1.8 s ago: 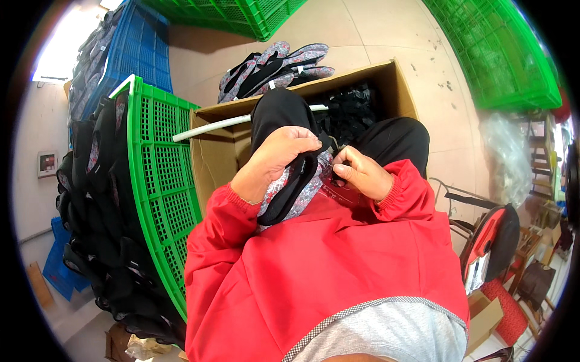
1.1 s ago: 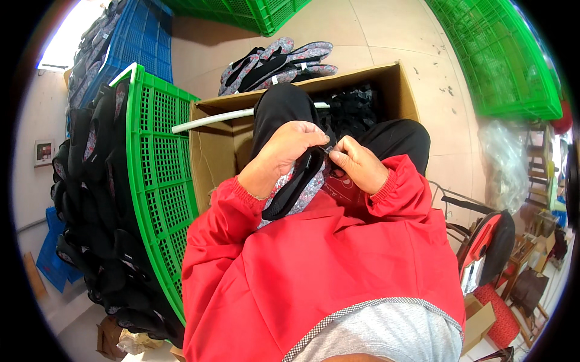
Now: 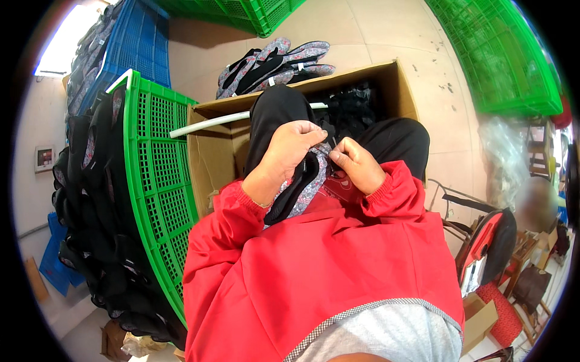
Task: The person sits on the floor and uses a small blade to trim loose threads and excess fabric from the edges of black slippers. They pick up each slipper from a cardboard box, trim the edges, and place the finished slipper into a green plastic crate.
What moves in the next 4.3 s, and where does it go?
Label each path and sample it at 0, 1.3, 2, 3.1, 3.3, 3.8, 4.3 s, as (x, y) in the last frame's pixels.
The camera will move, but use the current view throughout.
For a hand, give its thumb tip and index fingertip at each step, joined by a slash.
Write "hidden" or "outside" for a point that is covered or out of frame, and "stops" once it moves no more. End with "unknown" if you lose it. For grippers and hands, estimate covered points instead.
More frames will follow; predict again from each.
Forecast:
black slipper with floral lining: (301, 183) (316, 179) (312, 182) (313, 180) (316, 180) stops
small metal thread snips: (333, 148) (379, 117) (348, 150) (326, 166) (324, 166) (325, 165) (329, 163)
left hand: (321, 132)/(323, 133) (306, 173)/(307, 169) (293, 168)/(302, 165) (311, 168)/(310, 175) (312, 170)/(311, 175) (313, 170)/(314, 170) (312, 167)/(315, 167)
right hand: (331, 154)/(336, 158) (364, 117)/(361, 125) (355, 157)/(354, 149) (332, 174)/(334, 165) (331, 172)/(331, 165) (329, 170)/(331, 162) (329, 165)/(331, 163)

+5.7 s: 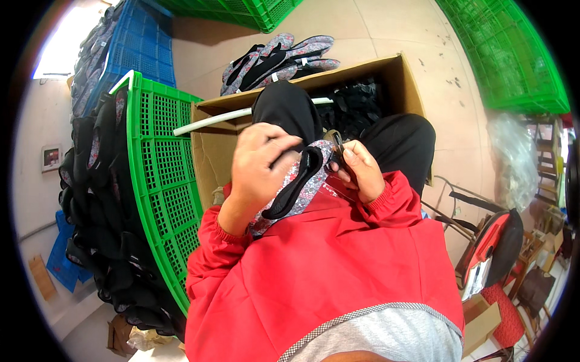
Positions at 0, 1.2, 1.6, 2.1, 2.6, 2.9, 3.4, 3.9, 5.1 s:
black slipper with floral lining: (296, 187) (311, 173) (312, 173) (320, 175) (335, 194) (313, 170) (288, 165) (301, 161) (300, 168)
small metal thread snips: (339, 148) (329, 165) (331, 163) (365, 141) (348, 150) (370, 123) (314, 111) hidden (333, 134)
left hand: (292, 156)/(292, 142) (312, 158)/(312, 151) (310, 156)/(309, 148) (312, 190)/(317, 185) (324, 215)/(335, 210) (298, 165)/(306, 157) (292, 114)/(287, 98) (294, 113)/(295, 99) (290, 151)/(294, 130)
right hand: (348, 148)/(341, 154) (329, 175)/(332, 163) (331, 170)/(334, 161) (367, 147)/(362, 136) (343, 164)/(343, 169) (354, 126)/(351, 131) (304, 127)/(311, 96) (316, 110)/(311, 95) (312, 140)/(310, 134)

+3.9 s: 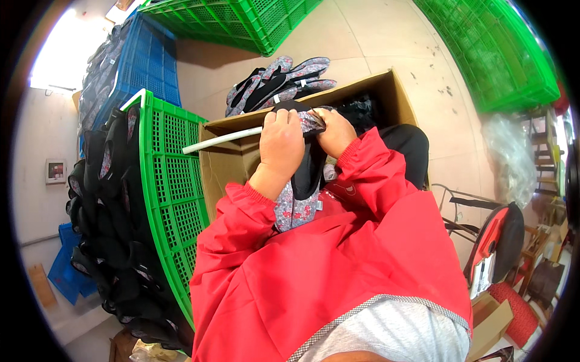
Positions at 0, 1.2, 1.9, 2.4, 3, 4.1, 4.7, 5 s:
black slipper with floral lining: (304, 174) (303, 179) (306, 186) (299, 181) stops
small metal thread snips: hidden (332, 147) (337, 167) (333, 170) (336, 173) (309, 158) stops
left hand: (295, 130)/(296, 117) (294, 162)/(296, 144) (314, 163)/(304, 146) (281, 162)/(271, 148) (260, 167)/(258, 163) (286, 154)/(283, 150) stops
right hand: (315, 127)/(310, 113) (313, 154)/(311, 149) (320, 182)/(329, 174) (318, 179)/(325, 175) (323, 182)/(331, 177) (308, 168)/(307, 148) stops

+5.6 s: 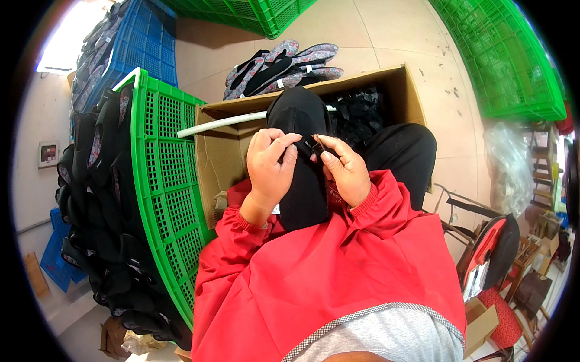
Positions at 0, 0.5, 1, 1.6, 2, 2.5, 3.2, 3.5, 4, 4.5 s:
black slipper with floral lining: (302, 174) (300, 175) (298, 174) (299, 173) (302, 174) (271, 162) (304, 186) (308, 185) (312, 187) (313, 186)
small metal thread snips: (323, 148) (322, 147) (324, 147) (328, 157) (331, 159) (341, 154) (342, 169) (349, 172) (339, 166) (332, 164)
left hand: (291, 148)/(295, 137) (292, 144)/(292, 137) (261, 130)/(256, 134) (284, 150)/(271, 134) (287, 155)/(277, 150) (230, 141)/(231, 147) (305, 167)/(304, 152) (321, 161)/(318, 159) stops
right hand: (323, 154)/(317, 137) (322, 154)/(316, 137) (325, 156)/(318, 138) (313, 167)/(318, 142) (313, 167)/(319, 145) (332, 162)/(326, 157) (336, 189)/(326, 176) (339, 184)/(334, 171) (344, 173)/(341, 164) (338, 167)/(337, 163)

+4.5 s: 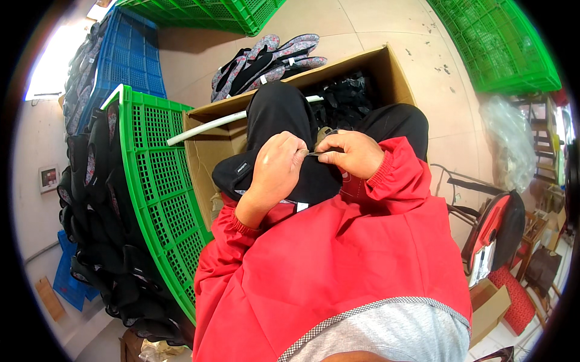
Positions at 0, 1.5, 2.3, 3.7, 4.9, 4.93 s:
black slipper with floral lining: (297, 179) (288, 141) (284, 146) hidden (292, 132) (290, 132)
small metal thread snips: (316, 154) (345, 131) (347, 139) (321, 149) (359, 143) (360, 142)
left hand: (303, 150)/(300, 149) (280, 146)/(286, 129) (301, 152)/(307, 140) unknown
right hand: (323, 157)/(322, 152) (334, 131)/(320, 138) (338, 142)/(322, 140) (329, 152)/(325, 147) (343, 145)/(333, 139) (346, 142)/(335, 138)

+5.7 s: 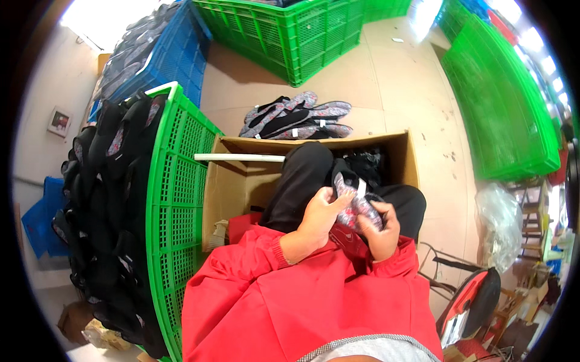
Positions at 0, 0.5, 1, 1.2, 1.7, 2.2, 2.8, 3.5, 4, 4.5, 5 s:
black slipper with floral lining: (353, 197) (327, 206) (318, 181) (307, 182) (315, 188) (307, 185) (301, 195) (317, 196) (312, 188) (300, 181) (300, 195)
small metal thread snips: (382, 217) (341, 187) (333, 154) (320, 155) (334, 155) (325, 169) (346, 168) (341, 180) (330, 181) (315, 183) (332, 192)
left hand: (347, 194)/(346, 195) (312, 195)/(308, 193) (320, 195)/(304, 187) (314, 208)/(298, 192) (311, 202)/(302, 190) (299, 203)/(298, 196) (268, 186)/(272, 177) (308, 197)/(310, 183) (310, 157)/(306, 151) (293, 154)/(301, 137) (260, 165)/(250, 145)
right hand: (359, 219)/(368, 205) (325, 196)/(329, 193) (317, 162)/(318, 164) (304, 165)/(308, 167) (313, 163)/(318, 166) (307, 166)/(312, 169) (335, 174)/(338, 163) (324, 189)/(329, 183) (317, 190)/(325, 186) (306, 190)/(313, 187) (318, 204)/(328, 197)

